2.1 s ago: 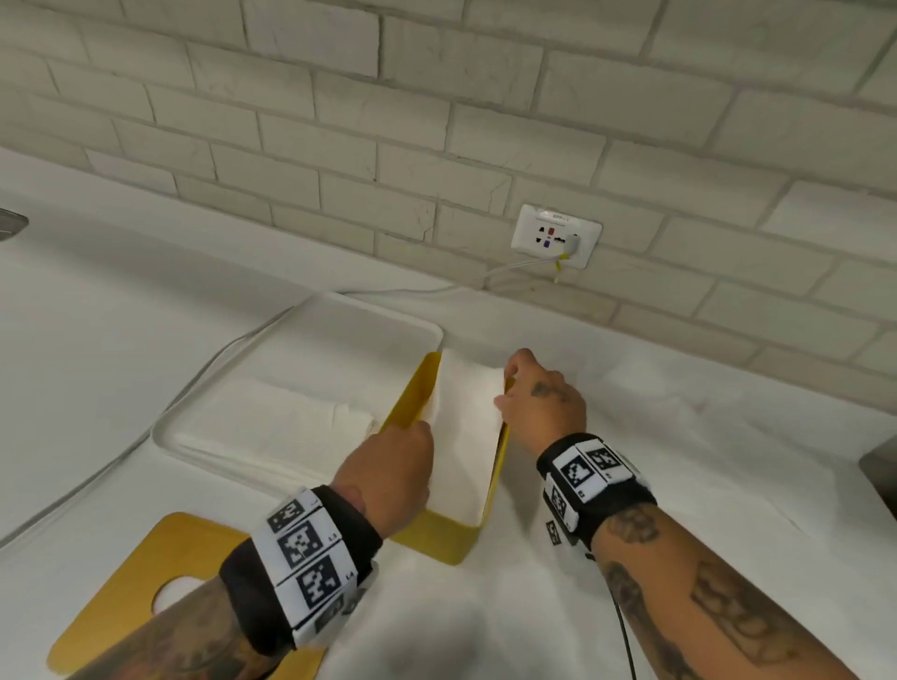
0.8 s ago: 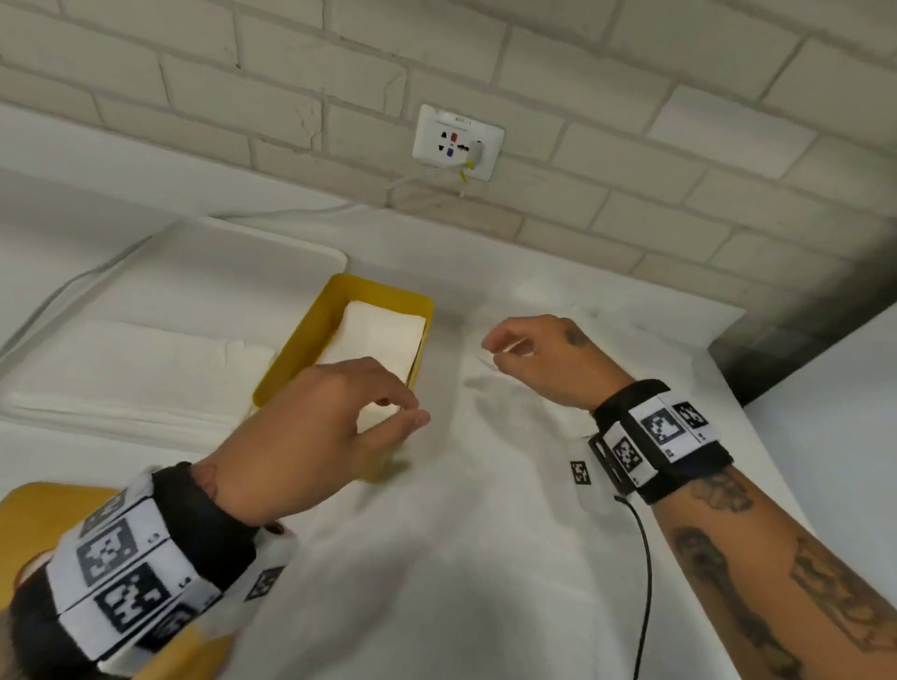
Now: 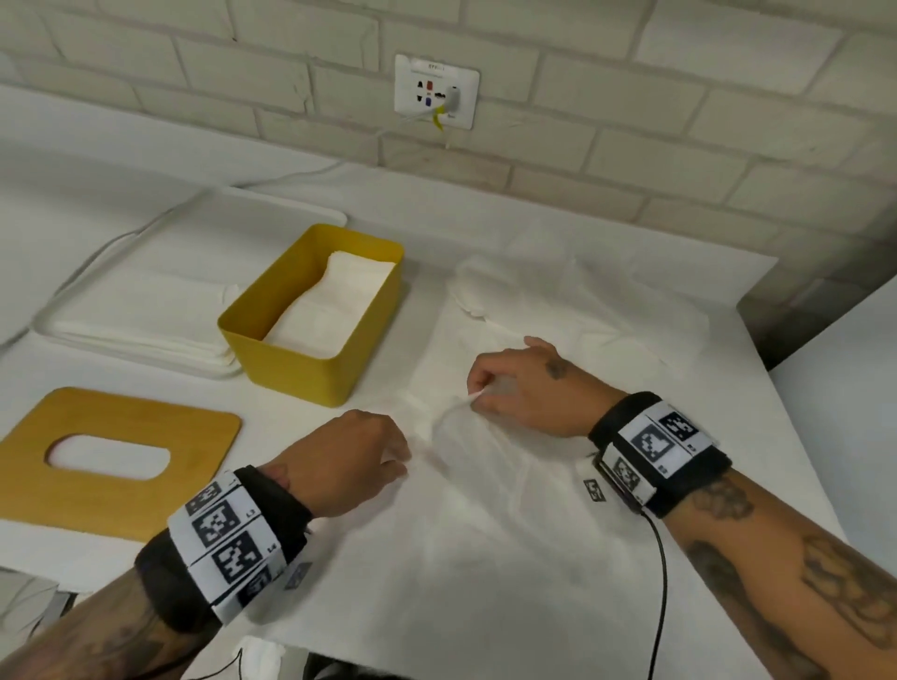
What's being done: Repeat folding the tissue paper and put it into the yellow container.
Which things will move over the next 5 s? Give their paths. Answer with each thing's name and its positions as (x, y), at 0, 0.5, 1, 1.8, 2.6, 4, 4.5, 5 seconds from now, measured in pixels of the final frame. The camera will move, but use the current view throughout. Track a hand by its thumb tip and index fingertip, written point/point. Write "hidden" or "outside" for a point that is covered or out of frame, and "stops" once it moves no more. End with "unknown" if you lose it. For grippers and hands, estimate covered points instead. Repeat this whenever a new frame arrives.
stack of folded white tissues: (491, 463) (579, 288) (569, 318) (515, 446) (434, 418) (482, 416) (477, 419) (477, 428)
left hand: (405, 461)/(410, 450) (526, 341)/(506, 293) (486, 286)/(483, 267) (454, 387)/(432, 336) (418, 356)/(437, 353) (465, 370)/(486, 374) (459, 361)/(483, 368) (426, 373)/(440, 384)
right hand: (471, 399)/(475, 401) (643, 151)/(651, 149) (686, 196)/(706, 178) (551, 406)/(573, 408) (526, 503)/(524, 480) (520, 383)/(552, 365) (551, 396)/(522, 370) (546, 400)/(548, 403)

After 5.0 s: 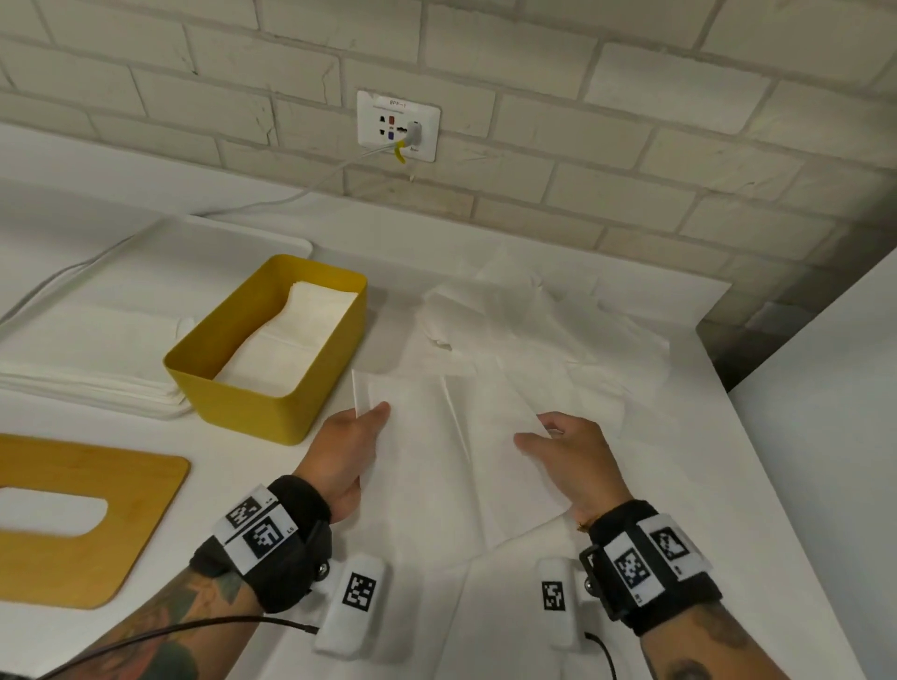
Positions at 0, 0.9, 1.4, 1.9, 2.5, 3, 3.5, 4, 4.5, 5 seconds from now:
stack of folded white tissues: (442, 463) (407, 427) (432, 436) (443, 448) (403, 438) (396, 453) (394, 446) (406, 437) (392, 427) (391, 448)
large thin white tissue sheet: hidden hidden hidden hidden hidden (542, 431) (563, 400) (615, 324) (517, 440) (524, 447)
left hand: (389, 407)/(404, 417) (383, 404)/(409, 412) (370, 384)/(404, 382) (389, 367)/(442, 374) (380, 367)/(403, 366) (369, 382)/(390, 383) (364, 379)/(383, 376) (382, 368)/(400, 366) (377, 377)/(401, 374) (365, 383)/(378, 383)
right hand: (511, 431)/(514, 433) (380, 463)/(387, 422) (498, 391)/(501, 385) (479, 382)/(470, 378) (440, 512)/(452, 476) (547, 405)/(574, 426) (597, 336)/(603, 340) (684, 241)/(696, 236) (622, 363)/(625, 362) (587, 413)/(600, 394)

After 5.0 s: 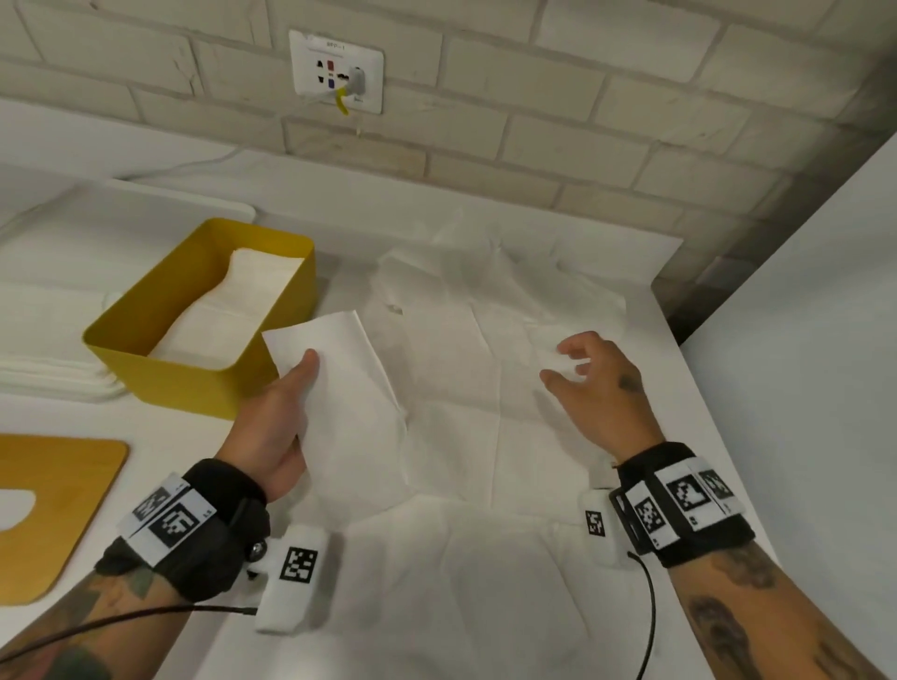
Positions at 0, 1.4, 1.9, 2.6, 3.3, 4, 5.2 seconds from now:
stack of folded white tissues: (348, 416) (341, 377) (426, 354) (422, 384) (390, 384) (409, 404) (369, 399)
white tissue sheet: hidden (560, 362) (508, 367) (465, 390) (460, 366) hidden hidden
left hand: (314, 351)/(331, 351) (300, 306)/(321, 304) (431, 291)/(455, 308) (441, 389)/(432, 356) (390, 326)/(430, 326) (386, 335)/(420, 342) (337, 330)/(358, 321)
right hand: (544, 369)/(556, 350) (589, 282)/(590, 253) (496, 268)/(490, 232) (521, 349)/(486, 392) (475, 329)/(470, 306) (405, 404)/(413, 377) (602, 292)/(601, 290)

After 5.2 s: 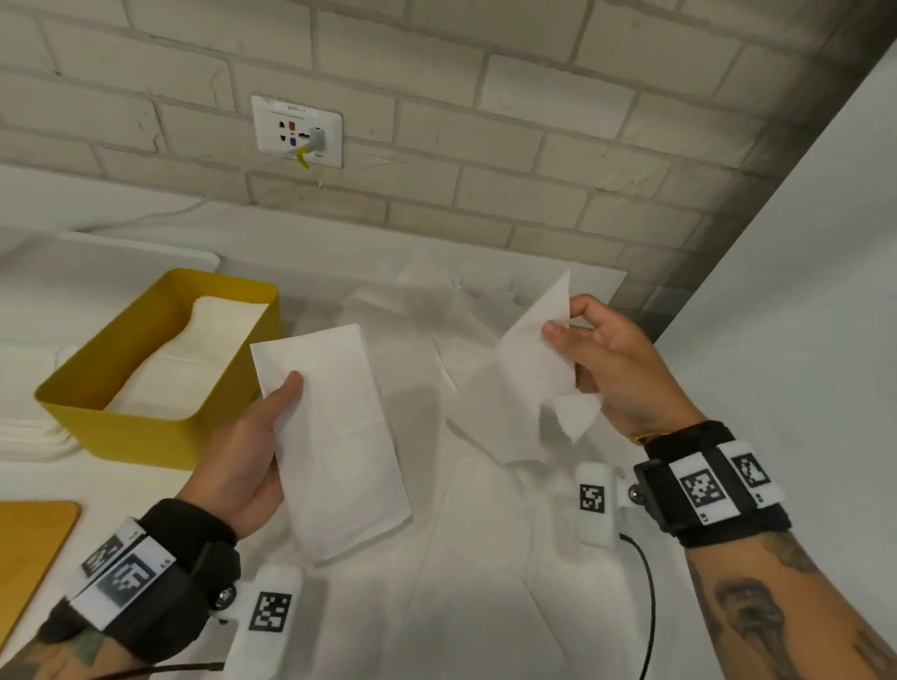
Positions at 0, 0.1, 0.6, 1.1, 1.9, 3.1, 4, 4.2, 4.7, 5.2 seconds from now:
stack of folded white tissues: (334, 440) (337, 444) (328, 475) (358, 479) (342, 441) (367, 443) (319, 429) (317, 424) (325, 451) (355, 432)
white tissue sheet: (521, 381) (501, 381) (469, 401) (370, 394) (370, 385) hidden hidden hidden hidden hidden
white tissue sheet: hidden hidden hidden hidden hidden hidden (428, 408) (438, 373) (367, 412) hidden
left hand: (301, 373)/(322, 364) (303, 378)/(324, 367) (299, 411)/(323, 409) (316, 391)/(344, 381) (338, 398)/(368, 389) (341, 385)/(368, 383) (287, 384)/(305, 379) (287, 378)/(306, 372) (297, 349)/(358, 356) (322, 362)/(353, 359)
right hand: (547, 327)/(546, 324) (519, 346)/(518, 330) (497, 355)/(505, 357) (423, 434)/(421, 429) (376, 411)/(382, 432) (381, 435)/(411, 392) (425, 373)/(444, 372) (432, 328)/(442, 332) (382, 369)/(387, 356) (362, 399)/(380, 379)

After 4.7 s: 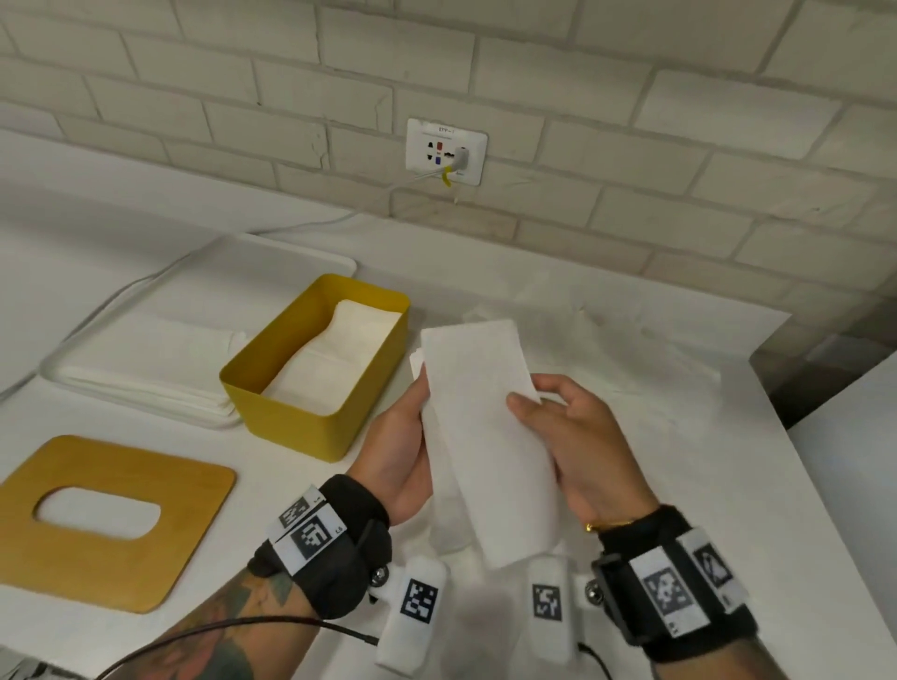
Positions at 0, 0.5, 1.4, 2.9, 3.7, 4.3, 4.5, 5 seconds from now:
stack of folded white tissues: (446, 470) (475, 455) (442, 444) (464, 464) (464, 476) (466, 476) (463, 478) (479, 484)
white tissue sheet: hidden hidden (578, 460) (699, 539) (681, 537) (648, 551) (620, 537) (616, 541)
left hand: (432, 365)/(486, 378) (452, 380)/(480, 381) (418, 379)/(428, 376) (443, 399)/(447, 392) (443, 414)/(443, 400) (442, 416)/(442, 404) (437, 418)/(435, 404) (453, 419)/(462, 410)
right hand: (510, 397)/(515, 382) (485, 423)/(504, 404) (599, 404)/(603, 404) (706, 450)/(703, 442) (666, 457)/(677, 431) (693, 488)/(659, 494) (667, 485)/(654, 500) (608, 484)/(632, 492)

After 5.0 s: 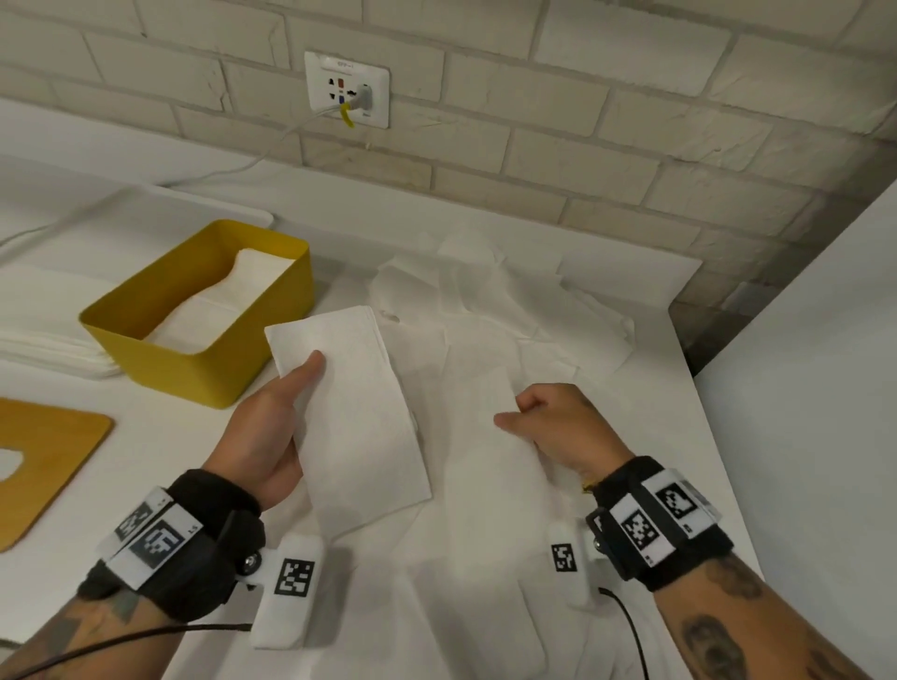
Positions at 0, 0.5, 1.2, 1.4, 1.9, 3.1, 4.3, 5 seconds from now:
stack of folded white tissues: (352, 418) (352, 417) (369, 415) (350, 403) (352, 413) (346, 416) (341, 416) (361, 402)
white tissue sheet: (491, 470) (394, 371) hidden hidden hidden hidden hidden hidden
white tissue sheet: hidden hidden hidden hidden (577, 477) (581, 471) (498, 475) (476, 376)
left hand: (320, 353)/(337, 346) (335, 338)/(377, 340) (351, 351)/(379, 348) (328, 339)/(341, 332) (329, 353)/(340, 347) (318, 357)/(325, 341) (311, 356)/(320, 339) (334, 337)/(355, 330)
right hand: (494, 419)/(517, 426) (407, 325)/(411, 280) (384, 395)/(414, 360) (442, 487)/(451, 431) (590, 443)/(609, 457) (598, 415)/(611, 398) (533, 431)/(534, 435) (499, 338)/(496, 315)

